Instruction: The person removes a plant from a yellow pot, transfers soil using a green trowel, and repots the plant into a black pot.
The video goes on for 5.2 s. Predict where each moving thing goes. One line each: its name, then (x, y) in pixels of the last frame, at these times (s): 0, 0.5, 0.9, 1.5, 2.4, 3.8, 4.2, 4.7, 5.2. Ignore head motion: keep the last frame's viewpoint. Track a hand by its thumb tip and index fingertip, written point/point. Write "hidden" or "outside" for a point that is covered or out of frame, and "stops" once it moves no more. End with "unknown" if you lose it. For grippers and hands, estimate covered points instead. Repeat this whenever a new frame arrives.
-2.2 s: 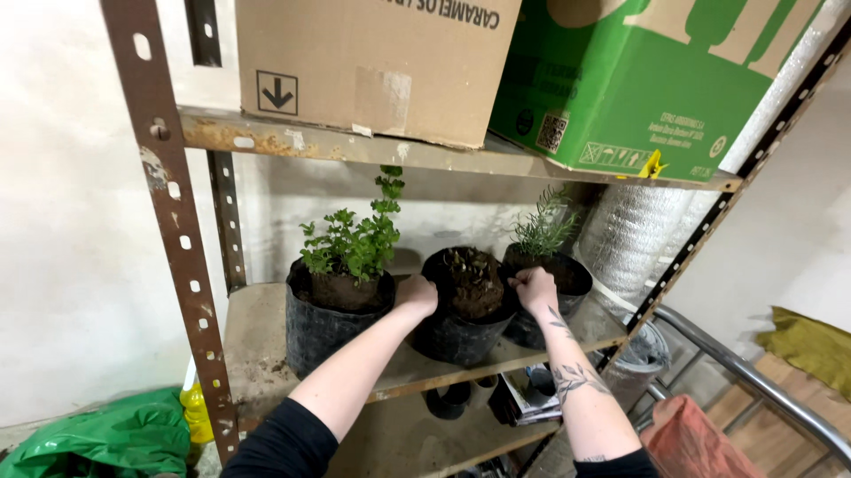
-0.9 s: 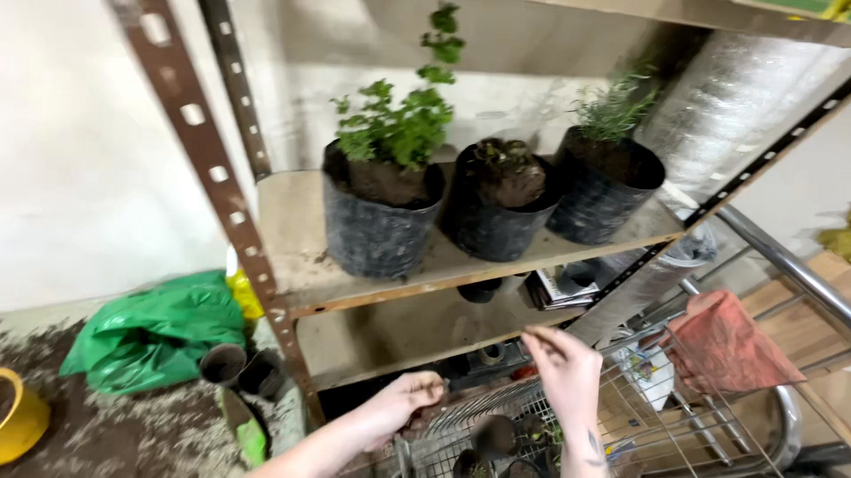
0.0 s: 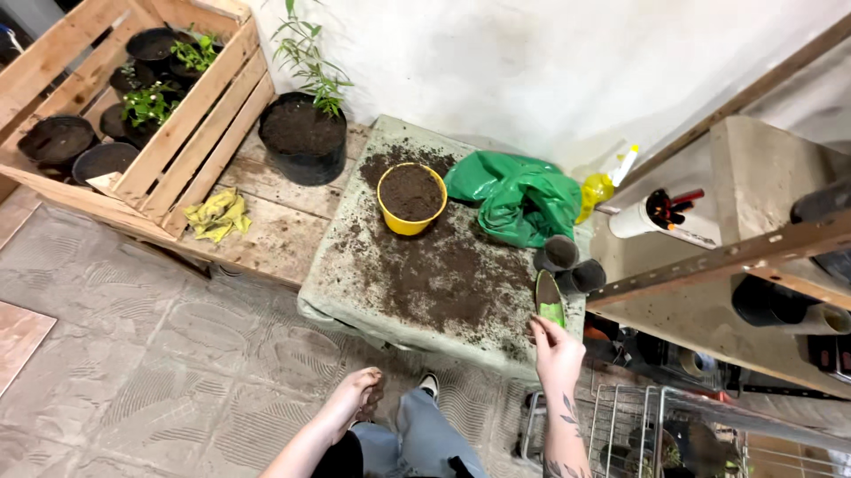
yellow pot filled with soil: (411, 199) (411, 199) (414, 208) (422, 262) (423, 251) stops
left hand: (382, 382)/(374, 385) (364, 237)/(363, 242) (387, 211)/(383, 222) (392, 244)/(384, 250) (455, 291)/(453, 240) (427, 266)/(431, 229) (427, 269)/(430, 237) (415, 288)/(415, 247) (399, 306)/(415, 275)
right hand: (535, 324)/(533, 318) (472, 238)/(473, 223) (445, 209)/(444, 202) (452, 284)/(455, 275) (481, 307)/(473, 301) (408, 270)/(441, 230) (405, 274)/(440, 232) (406, 299)/(440, 257) (401, 311)/(421, 267)

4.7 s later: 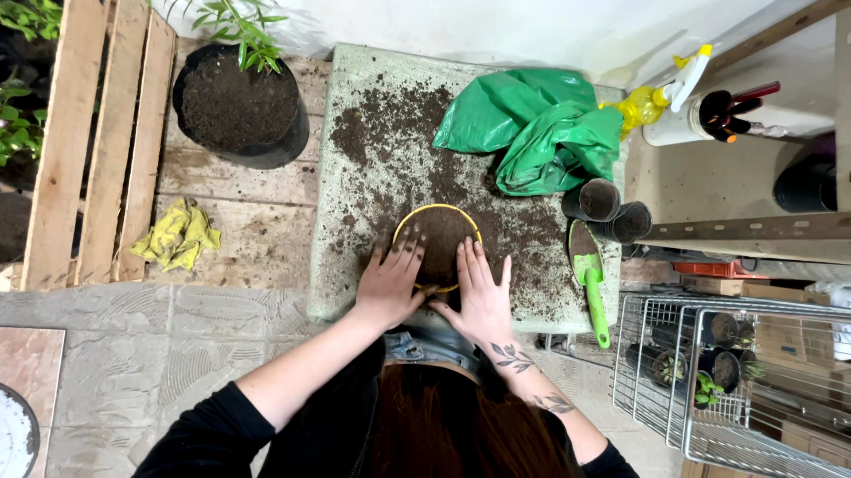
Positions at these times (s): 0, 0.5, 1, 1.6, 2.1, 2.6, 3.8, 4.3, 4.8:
yellow pot filled with soil: (437, 247) (438, 244) (438, 246) (440, 246) (437, 248) (436, 249) (341, 209) (252, 202) (255, 193)
left hand: (436, 289)/(425, 238) (423, 314)/(433, 271) (438, 298)/(451, 243) (440, 298)/(452, 228) (435, 320)/(432, 262) (443, 302)/(439, 249) (284, 225)/(291, 235) (198, 205)/(203, 209) (207, 195)/(212, 198)
right hand: (429, 305)/(459, 247) (427, 323)/(439, 265) (438, 297)/(457, 241) (445, 285)/(457, 229) (438, 319)/(450, 264) (449, 311)/(454, 268) (390, 202)/(385, 176) (297, 198)/(294, 176) (298, 192)/(298, 171)

